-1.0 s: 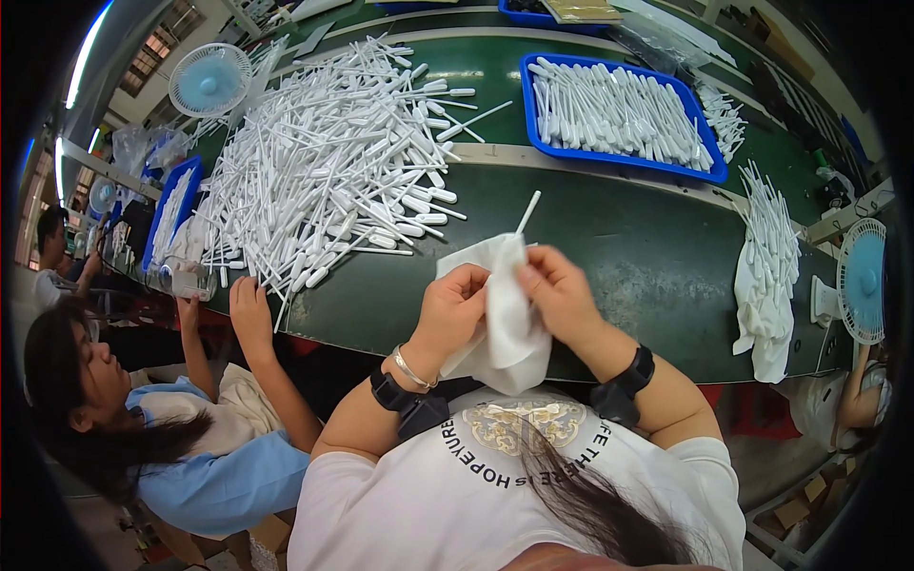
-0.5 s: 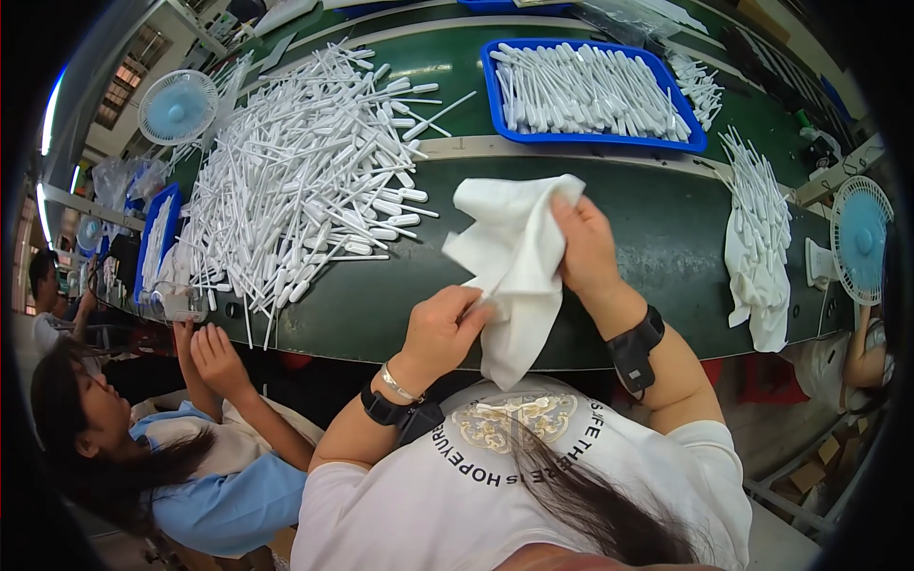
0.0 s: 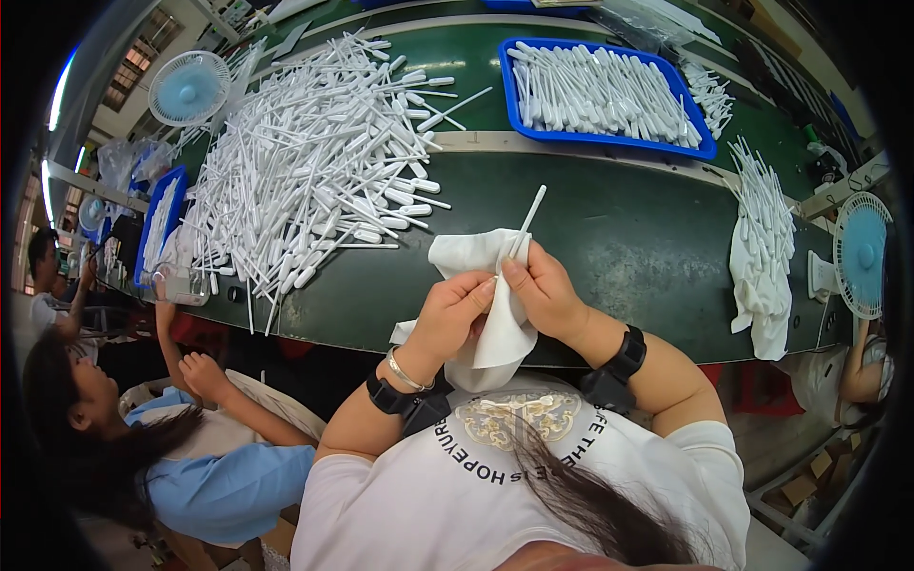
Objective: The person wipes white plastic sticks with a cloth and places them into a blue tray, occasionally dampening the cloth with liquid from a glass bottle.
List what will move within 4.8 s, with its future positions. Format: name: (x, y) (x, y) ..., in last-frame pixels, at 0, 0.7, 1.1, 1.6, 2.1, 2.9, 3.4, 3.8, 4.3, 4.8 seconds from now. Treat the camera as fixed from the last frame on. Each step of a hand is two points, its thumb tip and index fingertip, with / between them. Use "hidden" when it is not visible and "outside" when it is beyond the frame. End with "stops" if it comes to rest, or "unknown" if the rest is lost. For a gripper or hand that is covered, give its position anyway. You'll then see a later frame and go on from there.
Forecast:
white wiping cloth: (488, 307) (534, 261) (492, 305) (496, 326) (498, 329) (520, 278) (515, 288) (526, 289) stops
white plastic stick: (517, 243) (468, 266) (508, 229) (465, 254) (477, 251) (539, 142) (516, 80) hidden hidden hidden
white plastic stick: hidden hidden hidden hidden hidden hidden hidden hidden (357, 277) (396, 320)
white plastic stick: hidden hidden hidden hidden hidden hidden hidden (349, 241) (390, 266) (408, 255)
left hand: (492, 287)/(504, 286) (463, 293)/(459, 278) (494, 274)/(500, 259) (445, 232)/(459, 235) (458, 236)/(466, 245) (535, 157)/(548, 149) (498, 76)/(507, 67) (351, 207)/(354, 201) (409, 271)/(404, 258) (377, 322)/(365, 312)
right hand: (507, 263)/(495, 251) (569, 196)/(553, 190) (502, 260)/(490, 250) (495, 280)/(484, 281) (486, 276)/(488, 276) (540, 203)/(522, 215) (522, 222)/(511, 235) (530, 209)/(519, 222) (536, 215)/(525, 231) (538, 215)/(525, 229)

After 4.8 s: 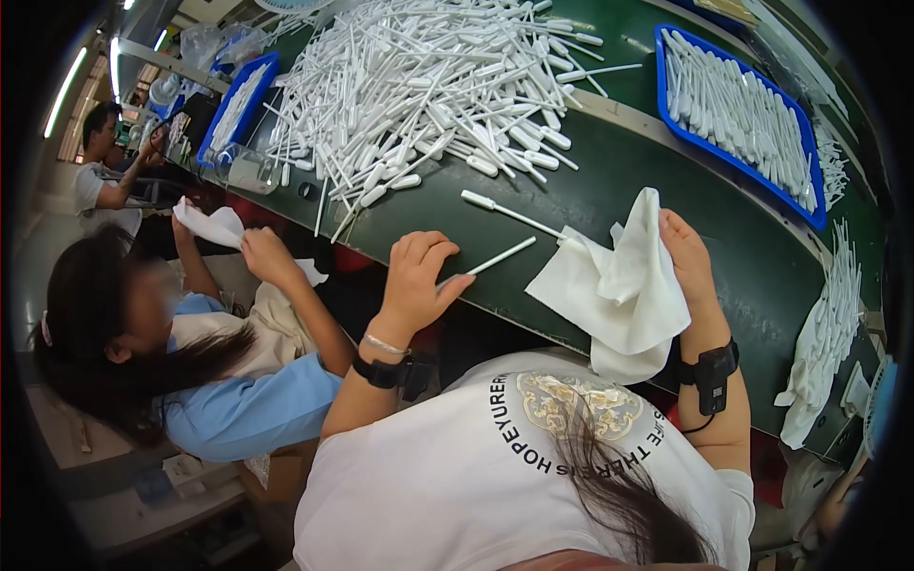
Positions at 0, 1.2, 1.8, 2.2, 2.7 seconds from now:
white wiping cloth: (621, 290) (619, 284) (633, 265) (609, 292) (602, 289)
white plastic stick: (481, 267) (583, 218) (602, 219) (620, 232) (608, 228)
left hand: (459, 262)/(451, 249) (557, 268)/(572, 261) (586, 258)/(590, 263) (599, 266)/(606, 267) (592, 269)/(600, 268)
right hand: (660, 214)/(643, 222) (656, 217)/(637, 214) (672, 212)/(650, 200) (618, 249)/(606, 237) (607, 256)/(596, 244)

